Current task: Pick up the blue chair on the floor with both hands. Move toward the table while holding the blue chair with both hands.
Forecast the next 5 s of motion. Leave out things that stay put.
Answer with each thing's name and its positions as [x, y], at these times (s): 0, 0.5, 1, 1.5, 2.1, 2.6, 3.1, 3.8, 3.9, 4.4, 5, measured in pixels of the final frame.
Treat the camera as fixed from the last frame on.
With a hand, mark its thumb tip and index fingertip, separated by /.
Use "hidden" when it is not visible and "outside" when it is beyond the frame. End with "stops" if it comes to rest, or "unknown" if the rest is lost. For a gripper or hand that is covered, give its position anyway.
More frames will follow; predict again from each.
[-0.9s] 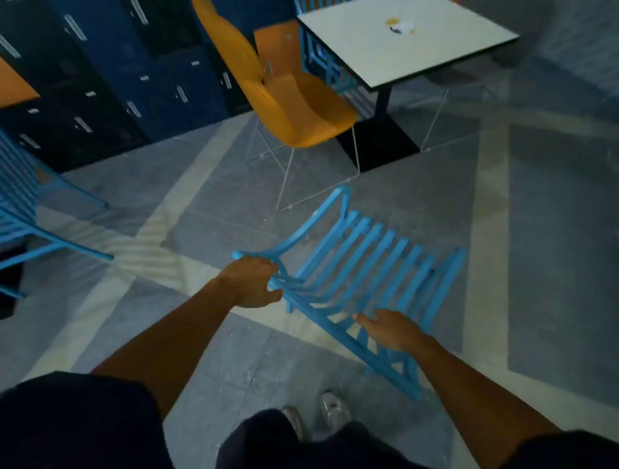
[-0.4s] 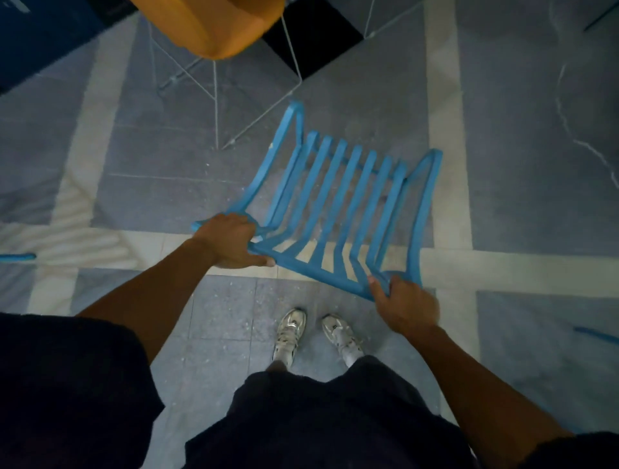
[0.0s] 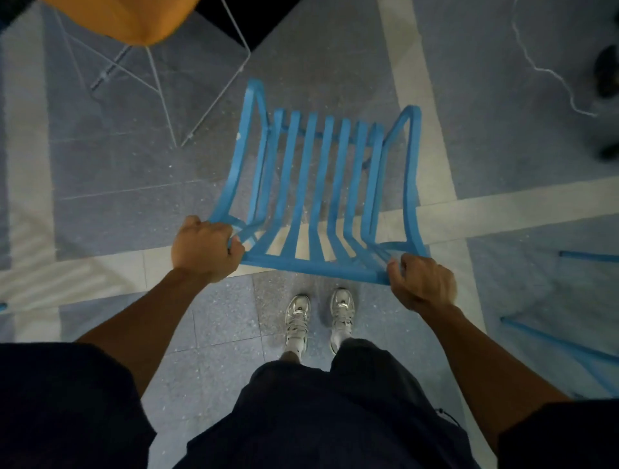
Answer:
blue slatted chair: [317, 198] [334, 180] [387, 131] [453, 72] [493, 1] outside outside outside outside outside outside
left hand: [233, 239]/[220, 250] [245, 220]/[235, 226] [307, 170]/[297, 178] [378, 121]/[368, 131] [430, 53]/[422, 62] [468, 11]/[459, 21] outside/[529, 4] [558, 20]/[562, 28] [559, 16]/[565, 24] [559, 6]/[557, 21] outside
right hand: [393, 258]/[403, 276] [402, 248]/[412, 261] [459, 190]/[467, 204] [526, 120]/[528, 133] [566, 39]/[569, 52] outside outside outside outside outside outside

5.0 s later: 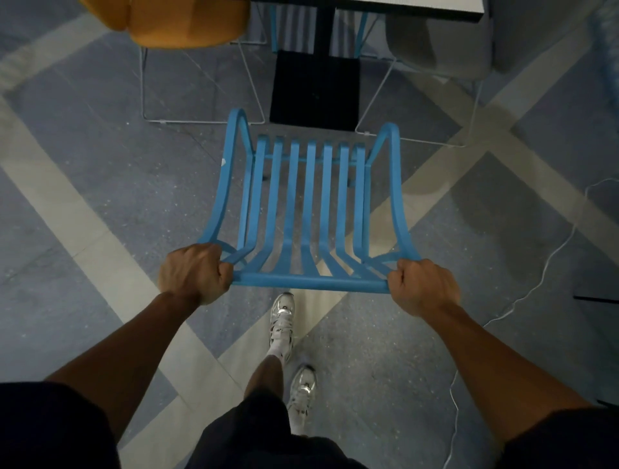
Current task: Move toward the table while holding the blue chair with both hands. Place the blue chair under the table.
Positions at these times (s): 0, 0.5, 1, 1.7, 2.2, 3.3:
blue slatted chair: [308, 215] [304, 138] [306, 107] [316, 84] [313, 74] [321, 83]
left hand: [225, 261]/[215, 272] [227, 180]/[217, 191] [235, 143]/[225, 153] [242, 123]/[234, 134] [245, 108]/[237, 115] [255, 119]/[247, 123]
right hand: [397, 270]/[407, 283] [387, 195]/[396, 207] [389, 163]/[397, 172] [394, 133]/[402, 146] [393, 125]/[402, 135] [405, 137]/[412, 144]

